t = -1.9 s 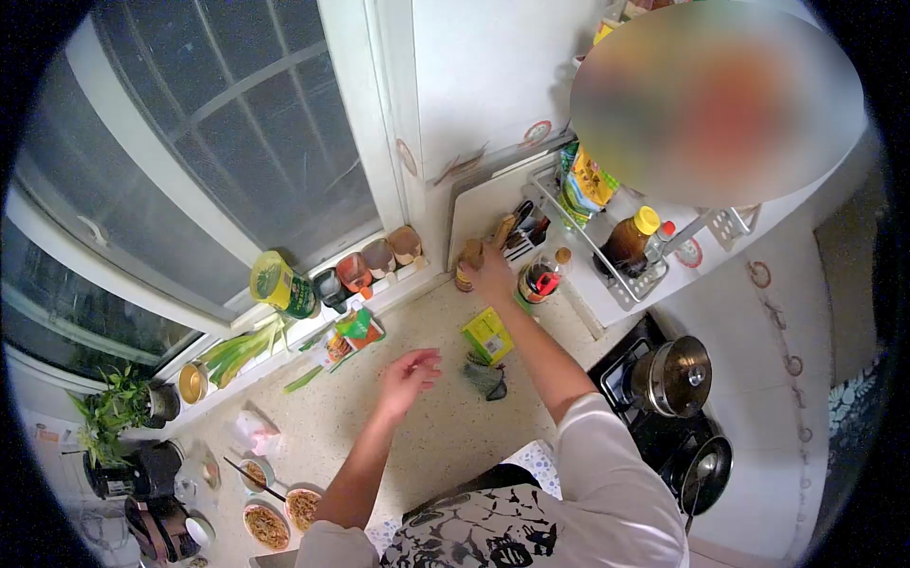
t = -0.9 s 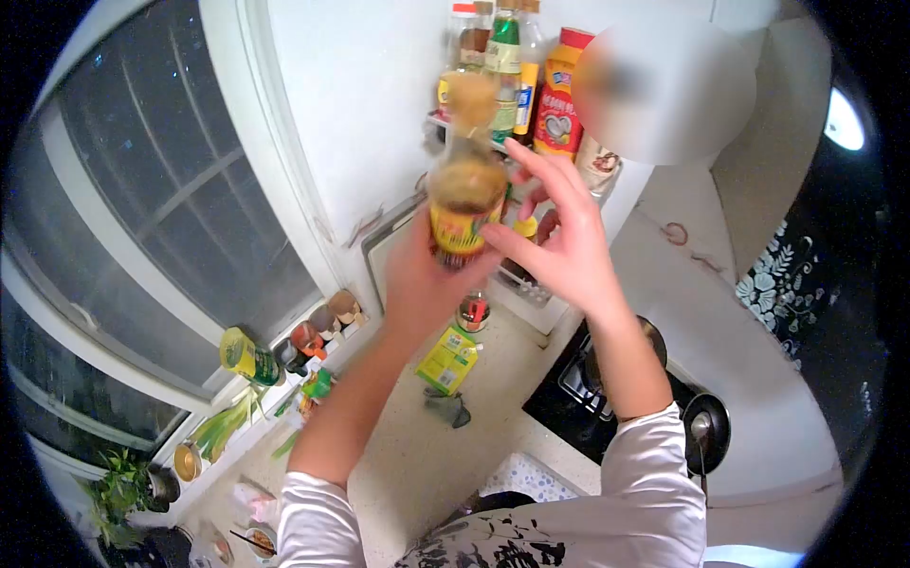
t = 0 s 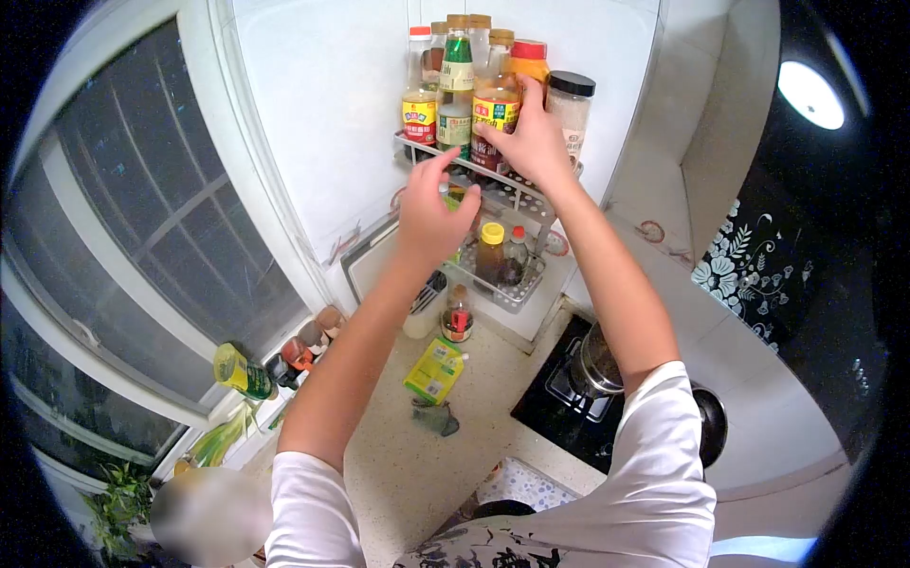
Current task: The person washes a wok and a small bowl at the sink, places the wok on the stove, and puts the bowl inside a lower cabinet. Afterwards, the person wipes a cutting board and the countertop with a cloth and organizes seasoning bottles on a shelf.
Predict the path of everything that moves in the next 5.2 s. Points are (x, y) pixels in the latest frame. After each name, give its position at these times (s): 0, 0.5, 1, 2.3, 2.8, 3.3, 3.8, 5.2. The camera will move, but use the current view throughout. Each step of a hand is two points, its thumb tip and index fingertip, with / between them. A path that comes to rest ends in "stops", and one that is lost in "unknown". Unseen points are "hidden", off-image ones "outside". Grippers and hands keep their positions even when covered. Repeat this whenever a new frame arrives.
amber bottle with yellow cap: (489, 253) (488, 247) (485, 254) (579, 117) hidden hidden hidden hidden
grey-green cleaning cloth: (435, 416) (435, 416) (435, 416) (435, 416) (426, 424) (374, 407) (385, 416) (405, 362)
yellow spouted seasoning pouch: (435, 371) (435, 371) (435, 371) (435, 371) (433, 368) (425, 411) (339, 477) (343, 529)
left hand: (472, 190)/(456, 151) (435, 251)/(424, 221) (430, 290)/(424, 263) (424, 405)/(410, 386) (433, 438)/(429, 424) (407, 417)/(393, 399) (326, 476)/(325, 469) (325, 528)/(324, 522)
right hand: (483, 127)/(523, 82) (488, 260)/(492, 239) (473, 260)/(485, 219) (454, 375)/(460, 357) (448, 370)/(466, 350) (445, 410)/(449, 388) (382, 437)/(374, 419) (412, 373)/(413, 356)

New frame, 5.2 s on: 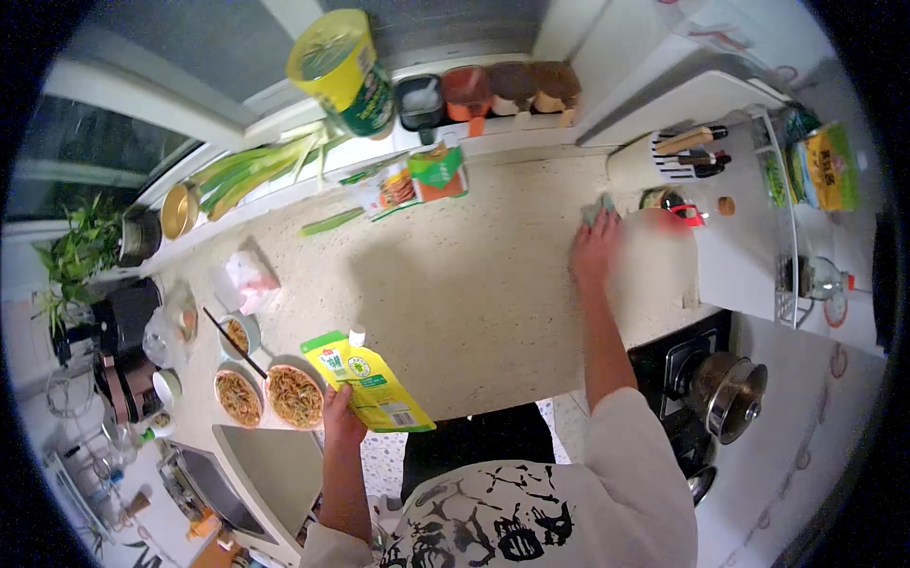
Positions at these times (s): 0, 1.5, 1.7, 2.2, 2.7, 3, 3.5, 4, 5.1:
grey-green cleaning cloth: (599, 213) (509, 358) (567, 325) (341, 320) (498, 357) (442, 378) (332, 418) (564, 342) (593, 250)
yellow spouted seasoning pouch: (367, 383) (355, 504) (352, 514) (348, 533) (336, 528) (333, 531) (329, 539) (317, 530) (337, 500)
left hand: (346, 386)/(347, 366) (342, 509)/(336, 492) (343, 519)/(337, 504) (342, 536)/(336, 525) (333, 529)/(328, 516) (329, 533)/(325, 520) (326, 541)/(321, 529) (315, 533)/(310, 520) (326, 500)/(325, 485)
right hand: (586, 226)/(605, 208) (503, 393)/(498, 372) (545, 351)/(561, 331) (337, 362)/(321, 343) (473, 398)/(472, 379) (417, 421)/(411, 404) (327, 448)/(309, 438) (527, 381)/(541, 368) (560, 283)/(578, 269)

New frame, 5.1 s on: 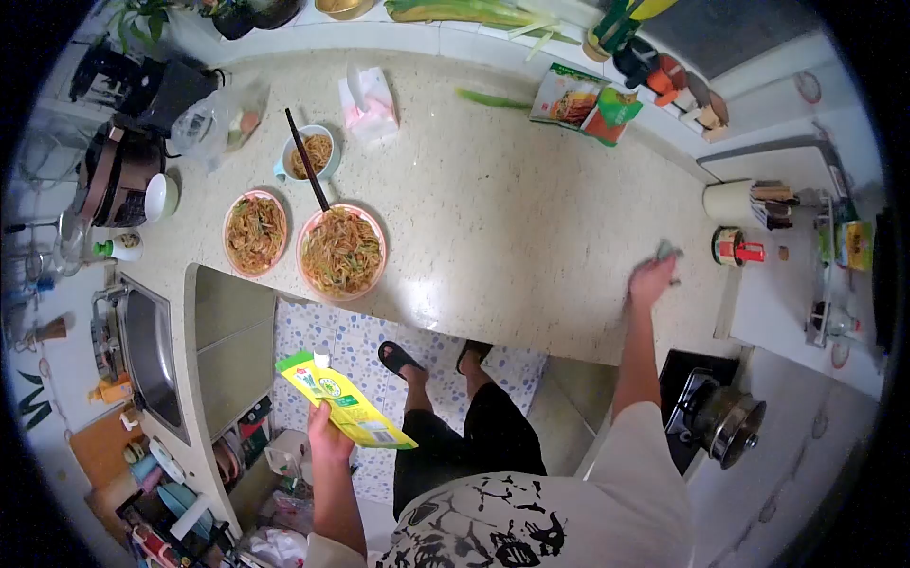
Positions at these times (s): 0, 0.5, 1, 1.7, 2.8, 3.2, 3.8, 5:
grey-green cleaning cloth: (665, 258) (446, 225) (630, 305) (641, 317) stops
yellow spouted seasoning pouch: (344, 403) (342, 408) (364, 412) (491, 257) (514, 227) stops
green and orange spouted pouch: (611, 115) (611, 115) (611, 115) (611, 115) (647, 167) (689, 237) (702, 297) (839, 269)
white and green seasoning packet: (566, 98) (566, 98) (566, 98) (566, 98) (611, 122) (659, 185) (701, 253) (864, 280)
left hand: (321, 402)/(325, 382) (319, 412)/(320, 391) (341, 410)/(343, 385) (475, 249)/(464, 226) (602, 107)/(605, 111) (653, 161)/(649, 159) (703, 299)/(708, 278) (689, 286)/(692, 276)
right hand: (654, 259)/(671, 253) (450, 260)/(443, 231) (615, 327)/(627, 306) (625, 174)/(640, 165) (663, 170)/(671, 169) (714, 237)/(719, 234) (728, 304)/(732, 290) (852, 286)/(859, 300)

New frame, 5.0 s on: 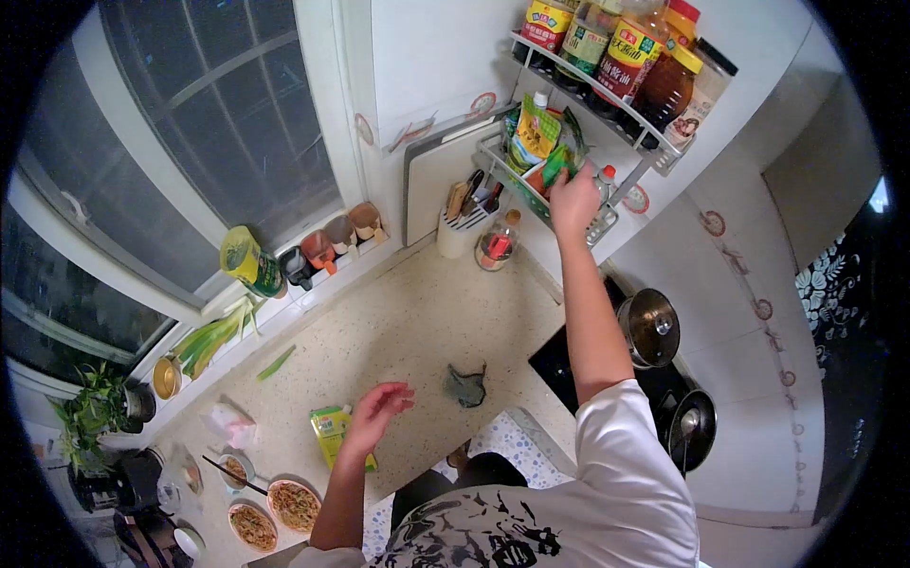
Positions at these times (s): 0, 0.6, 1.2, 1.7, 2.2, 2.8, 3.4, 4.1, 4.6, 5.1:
grey-green cleaning cloth: (465, 385) (465, 385) (465, 385) (471, 363) (325, 350) (459, 395) (377, 475) (296, 544) (218, 553) outside
yellow spouted seasoning pouch: (336, 433) (336, 433) (340, 437) (344, 438) (327, 488) (354, 533) outside outside outside outside
left hand: (399, 401)/(404, 386) (397, 403)/(403, 389) (345, 444)/(322, 431) (337, 446)/(322, 445) (320, 497)/(313, 486) (350, 543)/(343, 534) outside outside outside outside
right hand: (563, 172)/(585, 163) (532, 211)/(536, 184) (518, 242)/(521, 216) (465, 384)/(463, 365) (324, 380)/(316, 363) (455, 425)/(448, 408) (397, 494)/(380, 492) (315, 554)/(303, 554) (231, 560)/(215, 556) outside

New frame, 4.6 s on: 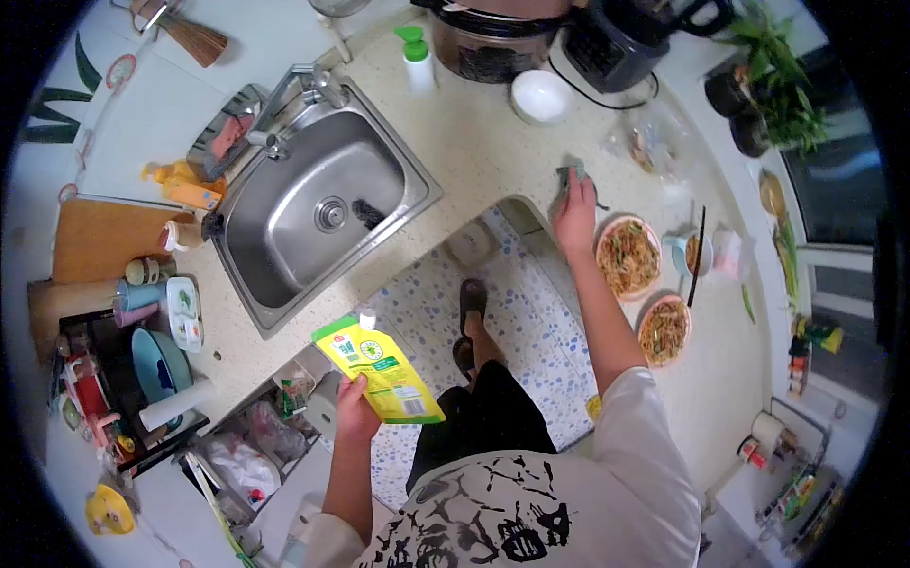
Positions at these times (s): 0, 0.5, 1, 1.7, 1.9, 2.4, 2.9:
grey-green cleaning cloth: (574, 177) (463, 114) (443, 186) (278, 309) (231, 286) (274, 304) (398, 178)
yellow spouted seasoning pouch: (378, 369) (329, 296) (260, 311) (207, 352) (202, 352) (202, 330) (225, 301)
left hand: (363, 378)/(366, 357) (322, 320)/(325, 302) (261, 331)/(265, 316) (214, 367)/(220, 355) (213, 371)/(217, 358) (210, 346)/(214, 333) (225, 315)/(233, 303)
right hand: (569, 202)/(573, 171) (459, 138)/(449, 118) (438, 218)/(437, 193) (283, 332)/(273, 321) (243, 315)/(230, 301) (285, 335)/(271, 326) (402, 213)/(394, 197)

